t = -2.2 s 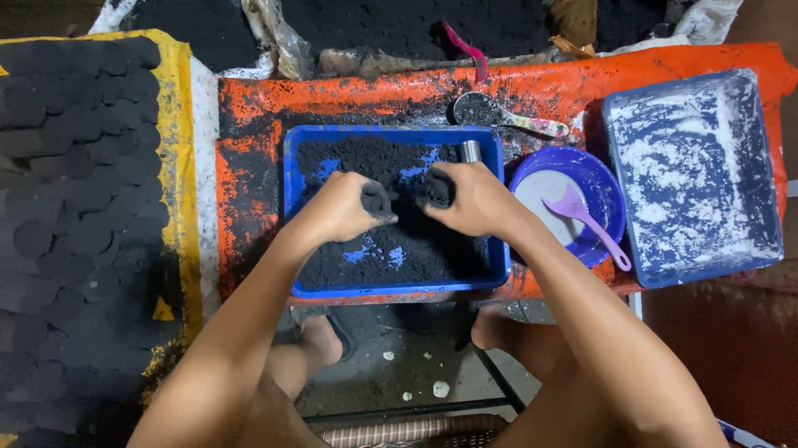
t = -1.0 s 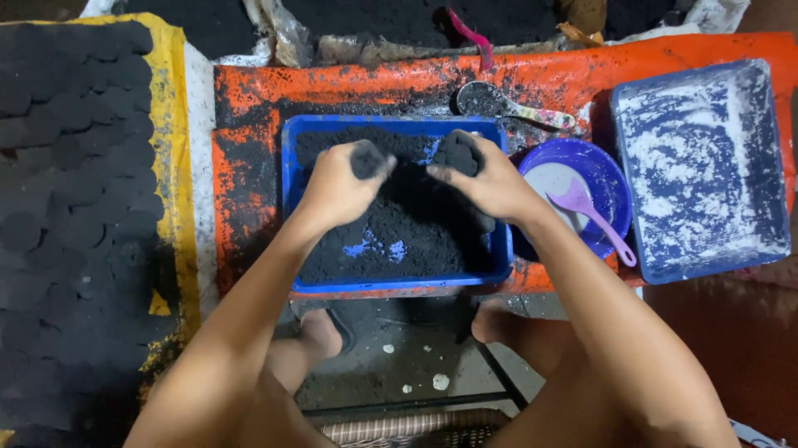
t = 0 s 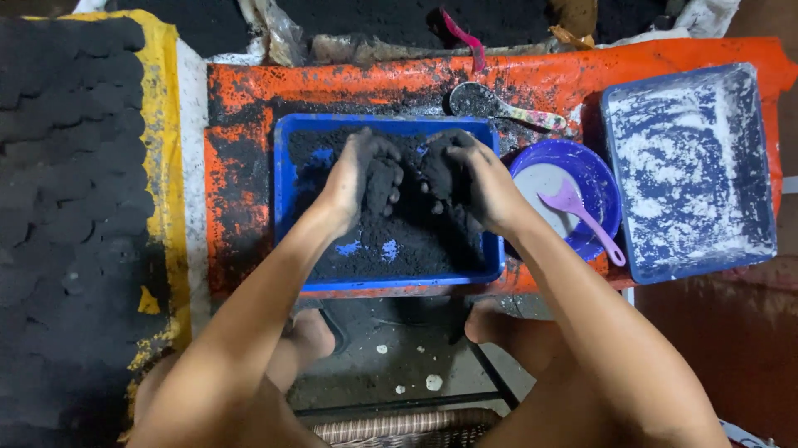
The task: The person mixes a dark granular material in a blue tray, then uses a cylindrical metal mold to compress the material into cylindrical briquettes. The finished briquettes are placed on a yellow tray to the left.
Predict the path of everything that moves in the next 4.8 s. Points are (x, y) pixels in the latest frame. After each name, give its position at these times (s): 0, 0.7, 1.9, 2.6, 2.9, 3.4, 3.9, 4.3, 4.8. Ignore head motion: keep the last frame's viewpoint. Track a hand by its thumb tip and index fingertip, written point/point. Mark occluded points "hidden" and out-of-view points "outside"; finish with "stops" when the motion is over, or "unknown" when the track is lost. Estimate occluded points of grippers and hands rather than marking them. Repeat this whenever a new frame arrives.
left hand: (365, 138)/(397, 169) (399, 178)/(399, 153) (361, 195)/(363, 165) (362, 192)/(357, 185) (339, 192)/(346, 158) (360, 210)/(369, 184) (393, 209)/(392, 209) (390, 214)/(389, 229) (379, 218)/(377, 225)
right hand: (440, 149)/(438, 142) (415, 158)/(420, 142) (431, 177)/(425, 159) (432, 166)/(441, 181) (436, 182)/(427, 163) (430, 171)/(429, 168) (437, 181)/(430, 172) (433, 184)/(439, 190) (427, 264)/(426, 248)

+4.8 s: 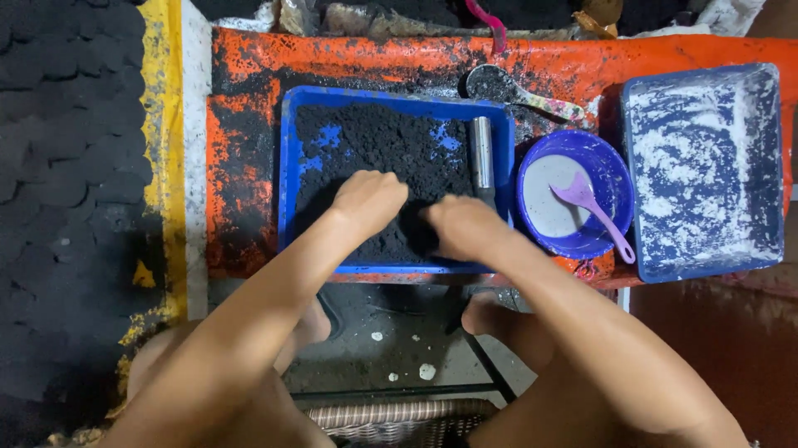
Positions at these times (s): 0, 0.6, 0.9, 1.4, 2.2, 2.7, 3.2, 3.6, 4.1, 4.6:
cylindrical metal mold tube: (481, 152) (481, 152) (481, 152) (481, 152) (481, 152) (481, 152) (481, 152) (481, 152) (485, 129) (427, 152)
dark granular mixture: (391, 178) (390, 181) (392, 180) (393, 182) (391, 183) (386, 184) (381, 185) (384, 187) stops
left hand: (389, 201)/(387, 207) (368, 241)/(359, 210) (365, 231)/(361, 218) (347, 225)/(348, 224) (357, 197)/(349, 199) (364, 222)/(368, 162) (354, 177)/(354, 186) (356, 172)/(372, 152) (358, 173)/(369, 156) (367, 178)/(372, 154)
right hand: (436, 251)/(436, 234) (417, 231)/(421, 223) (404, 253)/(405, 235) (401, 249)/(401, 245) (408, 219)/(399, 205) (397, 217)/(405, 152) (381, 250)/(376, 183) (386, 229)/(392, 180) (465, 162)/(478, 135) (434, 182)/(444, 154)

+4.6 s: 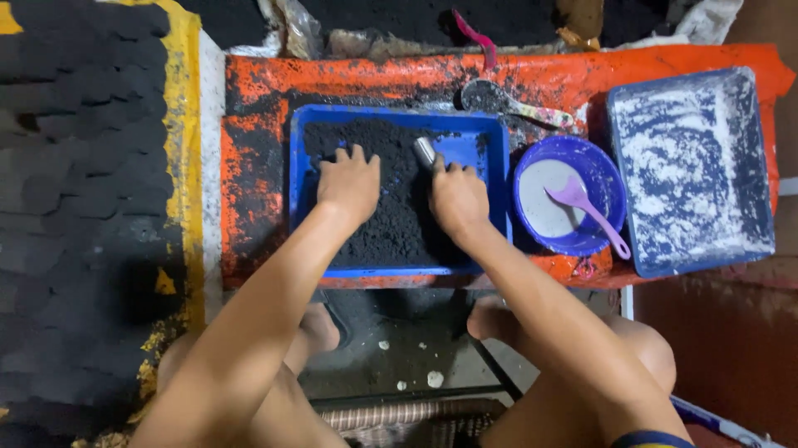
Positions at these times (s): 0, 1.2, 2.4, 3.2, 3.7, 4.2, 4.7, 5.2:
cylindrical metal mold tube: (426, 153) (433, 159) (460, 179) (420, 179) (453, 186) (445, 163) stops
dark granular mixture: (384, 197) (357, 194) (355, 197) (353, 193) (353, 195) (353, 194) (351, 194) (359, 192)
left hand: (370, 184)/(374, 161) (376, 200)/(343, 164) (368, 202)/(352, 159) (370, 205)/(367, 168) (358, 206)/(366, 171) (358, 206)/(366, 175) (366, 224)/(363, 185) (359, 270)/(349, 225)
right hand: (434, 186)/(442, 159) (434, 195)/(444, 177) (459, 214)/(472, 195) (424, 216)/(438, 210) (450, 218)/(471, 209) (441, 268)/(467, 255) (462, 254)/(474, 250) (416, 252)/(420, 228)

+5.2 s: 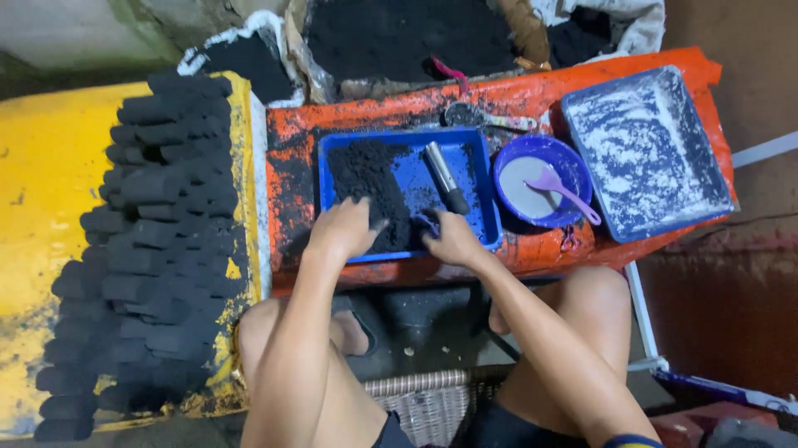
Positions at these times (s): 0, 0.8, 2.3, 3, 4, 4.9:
cylindrical metal mold tube: (440, 167) (436, 153) (451, 183) (420, 180) (399, 175) (355, 146)
black plunger rod: (456, 202) hidden hidden hidden (446, 192) (447, 161)
left hand: (376, 233)/(367, 206) (369, 215)/(360, 194) (354, 197)/(350, 178) (357, 209)/(353, 183) (375, 186)/(386, 166) (357, 159)/(355, 159)
right hand: (420, 233)/(422, 217) (428, 145)/(462, 140) (451, 205)/(465, 196) (416, 193)/(425, 185) (469, 215)/(461, 188) (467, 186)/(466, 164)

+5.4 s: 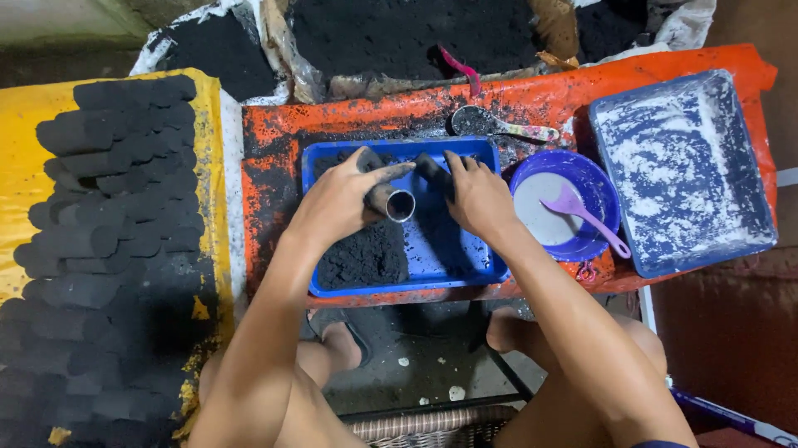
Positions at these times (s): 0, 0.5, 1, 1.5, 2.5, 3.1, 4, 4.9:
cylindrical metal mold tube: (390, 202) (401, 194) (440, 167) (434, 168) (432, 181) (444, 176) (448, 199) (468, 225)
dark granular mixture: (359, 243) (359, 243) (359, 243) (359, 243) (359, 243) (359, 243) (366, 227) (378, 230)
left hand: (382, 214)/(403, 172) (390, 202)/(401, 169) (407, 160)/(396, 159) (400, 162)/(391, 169) (375, 157)/(371, 146) (408, 182)/(403, 172) (379, 218)/(367, 181) (398, 247)/(373, 208)
right hand: (455, 198)/(450, 156) (408, 218)/(415, 197) (453, 168)/(446, 174) (447, 171)/(445, 177) (446, 188)/(446, 188) (465, 164)/(462, 177) (445, 212)/(452, 174) (462, 245)/(474, 216)

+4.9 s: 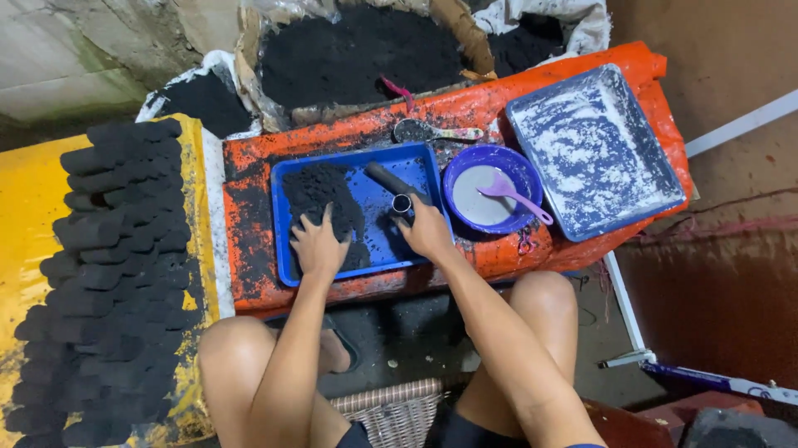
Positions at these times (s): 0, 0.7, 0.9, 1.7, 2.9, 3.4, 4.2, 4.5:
left hand: (351, 235)/(328, 205) (331, 234)/(324, 210) (319, 229)/(318, 208) (317, 219)/(297, 194) (303, 216)/(301, 201) (370, 218)/(358, 191) (320, 214)/(310, 190) (356, 198)/(348, 186)

